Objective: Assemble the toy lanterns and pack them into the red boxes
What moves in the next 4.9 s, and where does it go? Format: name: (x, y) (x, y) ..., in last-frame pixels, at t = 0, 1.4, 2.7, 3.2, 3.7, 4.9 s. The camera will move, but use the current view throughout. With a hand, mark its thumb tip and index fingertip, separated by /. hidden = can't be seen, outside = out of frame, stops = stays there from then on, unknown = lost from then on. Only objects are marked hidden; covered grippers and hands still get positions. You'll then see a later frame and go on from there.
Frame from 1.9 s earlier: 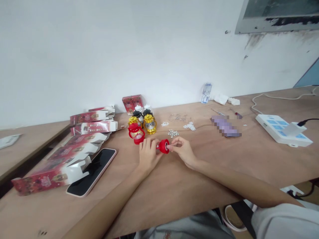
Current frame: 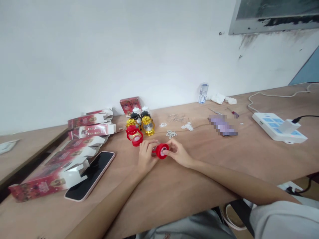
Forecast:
left hand: (162, 150)/(159, 146) (165, 156)/(161, 147) stops
right hand: (162, 153)/(166, 148) (187, 130)/(182, 125) (172, 151)/(170, 154) (169, 155)/(168, 155) (173, 149)/(168, 150) (170, 153)/(165, 152)

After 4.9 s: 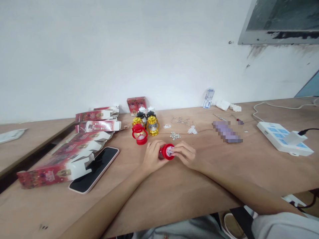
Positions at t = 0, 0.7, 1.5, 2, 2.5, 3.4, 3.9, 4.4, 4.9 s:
right hand: (175, 153)/(170, 152) (177, 152)/(172, 151) (177, 152)/(173, 155) stops

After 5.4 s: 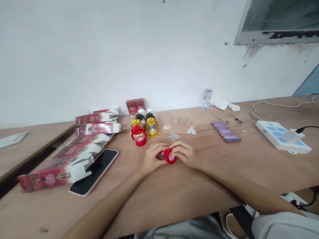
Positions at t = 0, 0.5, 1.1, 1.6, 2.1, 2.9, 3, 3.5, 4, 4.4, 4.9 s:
red toy lantern: (166, 155) (167, 155) (166, 155) (166, 156) (166, 155) (164, 152) (164, 150) (163, 150) (162, 150) (163, 153) (162, 153)
white battery cover: (171, 157) (172, 157) (172, 157) (171, 157) (171, 158) (167, 151) (167, 150) (166, 150) (164, 149) (165, 154) (165, 153)
left hand: (171, 159)/(169, 151) (171, 159)/(169, 150) (171, 160)/(169, 150) (171, 160)/(169, 151) (171, 160)/(169, 151) (167, 155)/(164, 147) (167, 155)/(163, 146) (167, 155)/(163, 146) (166, 154)/(161, 142) (167, 157)/(166, 148) (165, 160)/(165, 148)
right hand: (175, 153)/(172, 156) (174, 153)/(172, 156) (173, 153)/(172, 156) (172, 156)/(173, 156) (172, 156)/(172, 155) (171, 127)/(168, 126) (169, 127)/(164, 125) (166, 129)/(164, 130) (168, 129)/(165, 129) (164, 131)/(163, 132) (163, 129)/(162, 131)

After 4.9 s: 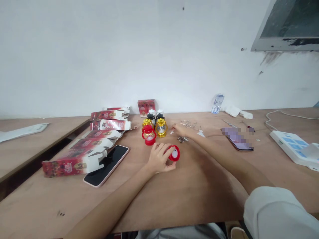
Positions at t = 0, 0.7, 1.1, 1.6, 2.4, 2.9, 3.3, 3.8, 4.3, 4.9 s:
small metal screw: hidden (180, 149) (179, 150) (180, 151) (178, 154) (178, 155) (177, 156) (177, 157) (177, 157) hidden
left hand: (174, 160)/(175, 149) (173, 156)/(174, 150) (173, 155)/(173, 148) (174, 156)/(173, 150) (176, 158)/(176, 152) (177, 158)/(176, 153) (177, 159)/(177, 153) (177, 161)/(177, 154) stops
right hand: (172, 131)/(171, 132) (183, 148)/(181, 150) (180, 150)/(179, 151) (182, 152)/(185, 153) (180, 155)/(182, 155) (180, 155)/(182, 155) (179, 156)/(182, 154) (179, 157)/(181, 157) (176, 157)/(180, 150) (188, 141)/(187, 140)

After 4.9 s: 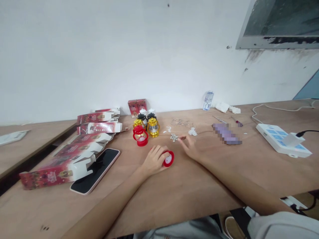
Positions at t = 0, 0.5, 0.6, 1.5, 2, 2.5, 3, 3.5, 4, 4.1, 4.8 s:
red toy lantern: (166, 158) (167, 158) (167, 158) (167, 159) (167, 157) (167, 157) (167, 157) (167, 157) (167, 157) (167, 157) (161, 142)
thin wire lantern handle: hidden hidden hidden hidden (194, 125) (195, 125) (195, 124) (193, 124) (193, 124) (191, 125) (186, 131)
left hand: (170, 161)/(171, 155) (171, 163)/(171, 155) (171, 163)/(172, 156) (173, 166)/(173, 151) (172, 163)/(170, 148) (172, 163)/(170, 149) (173, 164)/(171, 149) (173, 163)/(172, 149) (173, 164)/(171, 150) (173, 164)/(171, 150) (160, 145)/(151, 140)
right hand: (180, 139)/(179, 139) (191, 130)/(187, 127) (191, 130)/(186, 128) (192, 127)/(187, 124) (195, 123)/(194, 125) (196, 122)/(196, 125) (196, 122)/(196, 124) (194, 123)/(194, 125) (194, 124)/(192, 125) (193, 124)/(192, 126) (187, 130)/(187, 132)

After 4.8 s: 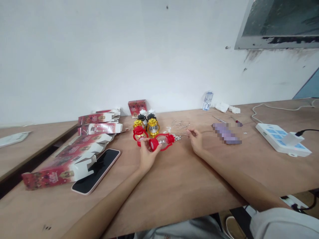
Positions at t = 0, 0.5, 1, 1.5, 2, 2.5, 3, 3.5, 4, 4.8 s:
red toy lantern: (161, 142) (161, 141) (163, 142) (164, 142) (165, 143) (166, 143) (167, 144) (166, 144) (166, 144) (170, 153)
thin wire lantern handle: (185, 131) (179, 136) (178, 137) (178, 137) (178, 137) (177, 137) (177, 138) (177, 138) hidden hidden
left hand: (160, 145)/(151, 141) (158, 142)/(150, 141) (160, 144)/(152, 141) (161, 145)/(153, 140) (162, 147)/(154, 140) (163, 147)/(155, 140) (163, 148)/(156, 141) (164, 148)/(155, 141) (166, 152)/(159, 144) (124, 165)/(133, 154)
right hand: (187, 130)/(187, 132) (181, 136)/(181, 137) (180, 136)/(181, 137) (180, 136)/(181, 138) (179, 137)/(180, 138) (178, 137)/(179, 139) (176, 140)/(178, 140) (179, 141)/(179, 141) (182, 137)/(182, 138) (168, 169)/(164, 170)

